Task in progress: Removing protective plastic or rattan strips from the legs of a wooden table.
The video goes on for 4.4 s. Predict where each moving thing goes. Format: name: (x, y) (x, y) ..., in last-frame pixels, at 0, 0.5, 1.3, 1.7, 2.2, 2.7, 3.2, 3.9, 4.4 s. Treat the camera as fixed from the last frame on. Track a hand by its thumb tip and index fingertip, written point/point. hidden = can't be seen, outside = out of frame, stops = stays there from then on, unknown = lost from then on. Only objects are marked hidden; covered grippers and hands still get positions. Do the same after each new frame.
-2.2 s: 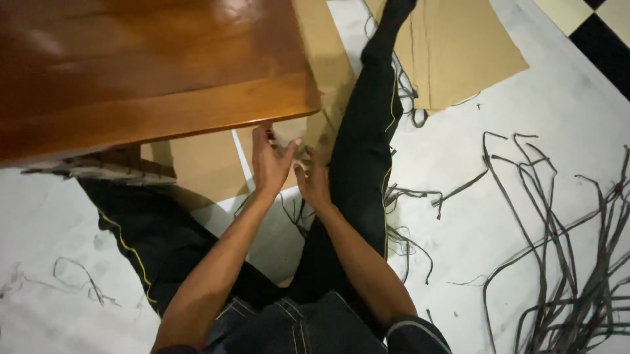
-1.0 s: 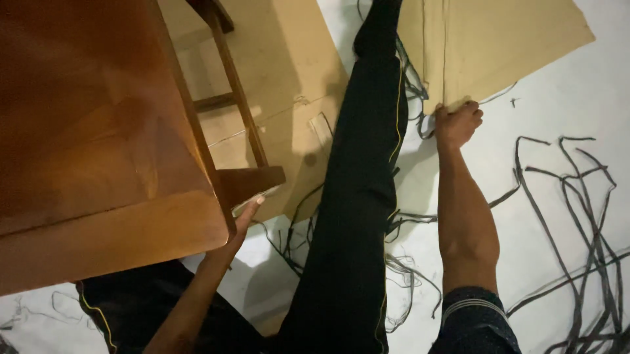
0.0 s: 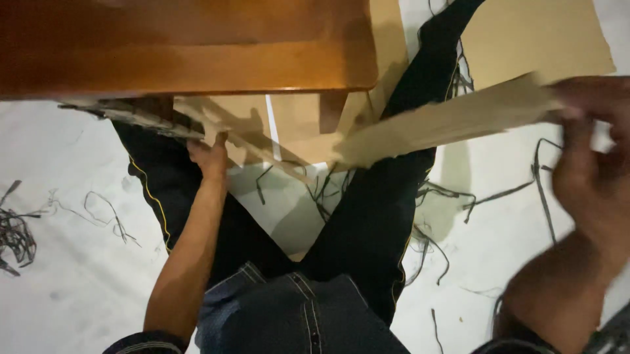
torn brown cardboard strip: (443, 120) (345, 124) (389, 103) (391, 108) (391, 107) (385, 116) (393, 101) (401, 94) (403, 98)
corrugated cardboard strip: (254, 149) (255, 136) stops
long black plastic tie: hidden hidden hidden hidden (469, 151) (484, 131) (477, 134) stops
left hand: (226, 133)/(196, 124) (359, 139)/(345, 104) (351, 103)/(327, 81) (356, 108)/(317, 76) (354, 107)/(318, 75) (364, 109)/(325, 76) (347, 111)/(322, 95) (350, 111)/(337, 96) (352, 117)/(338, 101)
right hand: (580, 113)/(559, 101) (388, 108)/(383, 98) (353, 108)/(373, 81) (474, 147)/(486, 134) (472, 192)/(473, 190) (478, 164)/(478, 161) (484, 122)/(490, 106) (416, 180)/(416, 186) (479, 113)/(491, 108)

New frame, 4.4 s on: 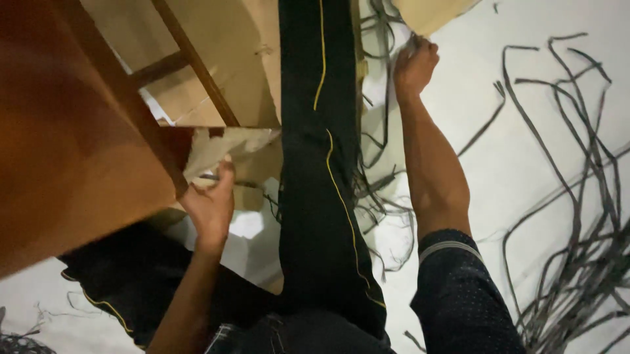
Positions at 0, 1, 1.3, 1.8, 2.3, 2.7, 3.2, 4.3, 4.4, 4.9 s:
torn brown cardboard strip: (222, 148) (217, 155) (223, 155) (234, 170) (218, 172) (225, 156) (236, 153) (202, 188) (209, 177) (209, 173)
short black plastic tie: hidden (425, 181) (478, 176) (292, 152) hidden hidden hidden (209, 168) (199, 182) (203, 174)
left hand: (225, 159)/(204, 146) (220, 165)/(191, 153) (222, 164)/(166, 154) (245, 175)/(180, 164) (244, 166)/(224, 151) (219, 146)/(214, 127) (212, 119)/(201, 100) (178, 186)/(180, 185) (180, 205)/(180, 200) (158, 174)/(173, 177)
right hand: (405, 49)/(416, 38) (434, 188)/(432, 184) (485, 201)/(469, 194) (312, 162)/(310, 156) (236, 179)/(235, 147) (202, 178)/(210, 137) (211, 181)/(222, 144) (208, 179)/(216, 141) (212, 173)/(240, 133) (217, 170)/(239, 159)

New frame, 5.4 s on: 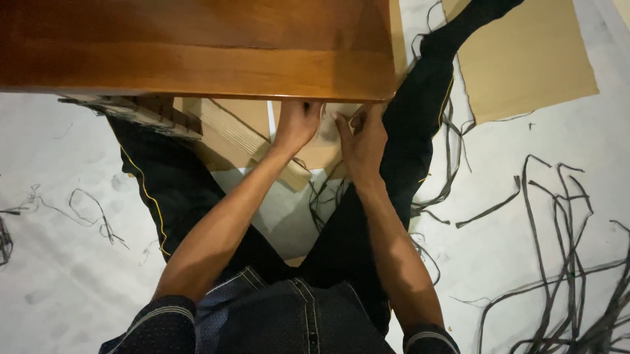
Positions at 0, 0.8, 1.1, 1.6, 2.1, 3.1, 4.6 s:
short black plastic tie: (323, 111) (334, 126) (338, 127) (332, 131) (324, 136) (330, 123) (334, 111)
left hand: (320, 93)/(320, 99) (323, 130)/(322, 139) (321, 132)/(328, 124) (331, 150)/(330, 155) (330, 155)/(324, 166) (322, 133)/(319, 129) (311, 101)/(311, 98)
right hand: (335, 116)/(359, 110) (351, 140)/(340, 121) (348, 137)/(347, 122) (345, 131)/(346, 123) (335, 142)/(325, 125) (334, 131)/(333, 128) (338, 125)/(338, 126)

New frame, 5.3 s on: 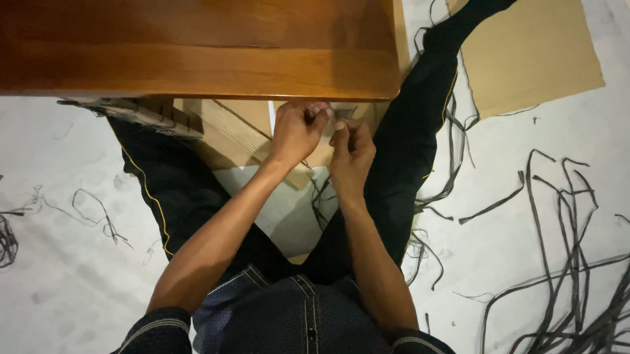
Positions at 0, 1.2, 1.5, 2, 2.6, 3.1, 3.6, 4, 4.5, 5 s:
short black plastic tie: (337, 112) (331, 111) (331, 107) (328, 108) (308, 104) (313, 101) stops
bent black plastic tie: hidden hidden hidden hidden hidden hidden hidden hidden (443, 234) (534, 207)
left hand: (327, 111)/(323, 108) (323, 108)/(323, 111) (322, 106)/(320, 104) (317, 111)/(316, 103) (312, 99)/(312, 97) (264, 170)/(258, 159) (261, 201)/(258, 199) (267, 205)/(263, 199) (270, 205)/(268, 200) (275, 204)/(272, 197)
right hand: (341, 124)/(336, 126) (329, 116)/(325, 122) (334, 114)/(331, 114) (334, 111)/(323, 117) (333, 117)/(324, 111) (438, 188)/(438, 182) (457, 221)/(465, 216) (411, 237)/(426, 232) (407, 234)/(418, 233) (490, 231)/(486, 232)

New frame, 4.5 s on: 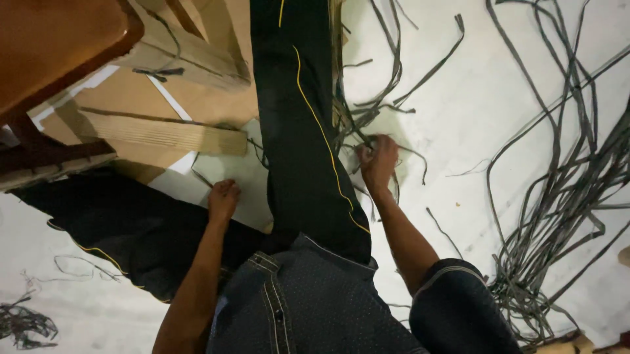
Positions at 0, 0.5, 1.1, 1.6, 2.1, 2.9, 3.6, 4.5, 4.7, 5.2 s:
bent black plastic tie: (372, 144) (463, 47) (409, 82) (409, 82) (409, 82) (409, 82) (409, 82) hidden hidden hidden
tangle of black plastic ties: (352, 128) (352, 128) (352, 128) (352, 128) (348, 131) (405, 80) (359, 28) stops
thin black plastic tie: hidden hidden hidden hidden hidden hidden (368, 114) outside outside (221, 42)
left hand: (235, 184)/(233, 180) (237, 182)/(233, 176) (242, 188)/(239, 181) (247, 189)/(244, 181) (260, 193)/(259, 187) (258, 196)/(256, 188) (258, 192)/(256, 183) (140, 76)/(141, 73) (148, 24)/(137, 12) (160, 50)/(160, 54)
right hand: (372, 142)/(382, 134) (457, 89)/(454, 91) (371, 52)/(374, 22) (485, 40)/(473, 44) (321, 155)/(323, 141) (451, 67)/(440, 68) (371, 123)/(370, 119) outside outside (204, 32)/(200, 25)

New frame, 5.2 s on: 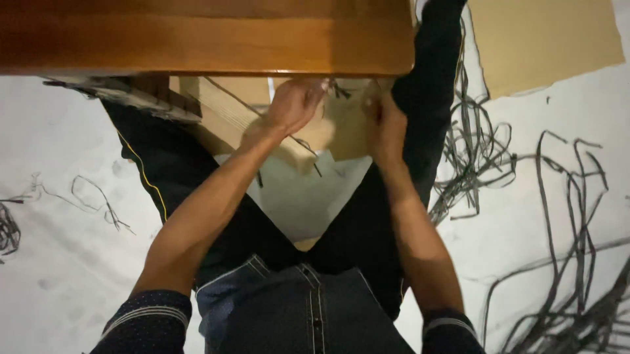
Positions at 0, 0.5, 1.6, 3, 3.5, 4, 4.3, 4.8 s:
thin black plastic tie: (380, 112) (332, 124) (333, 140) (343, 116) (342, 108) (345, 116) (345, 116) (338, 121)
left hand: (323, 87)/(315, 87) (314, 122)/(312, 128) (326, 131)/(332, 125) (311, 100)/(306, 111) (312, 98)/(310, 102) (329, 108)/(327, 101) (334, 109)/(330, 114) (334, 111)/(338, 117)
right hand: (369, 98)/(368, 92) (351, 135)/(349, 128) (342, 135)/(338, 125) (369, 124)/(366, 125) (348, 117)/(365, 104) (358, 117)/(354, 124) (357, 118)/(350, 121) (331, 127)/(324, 131)

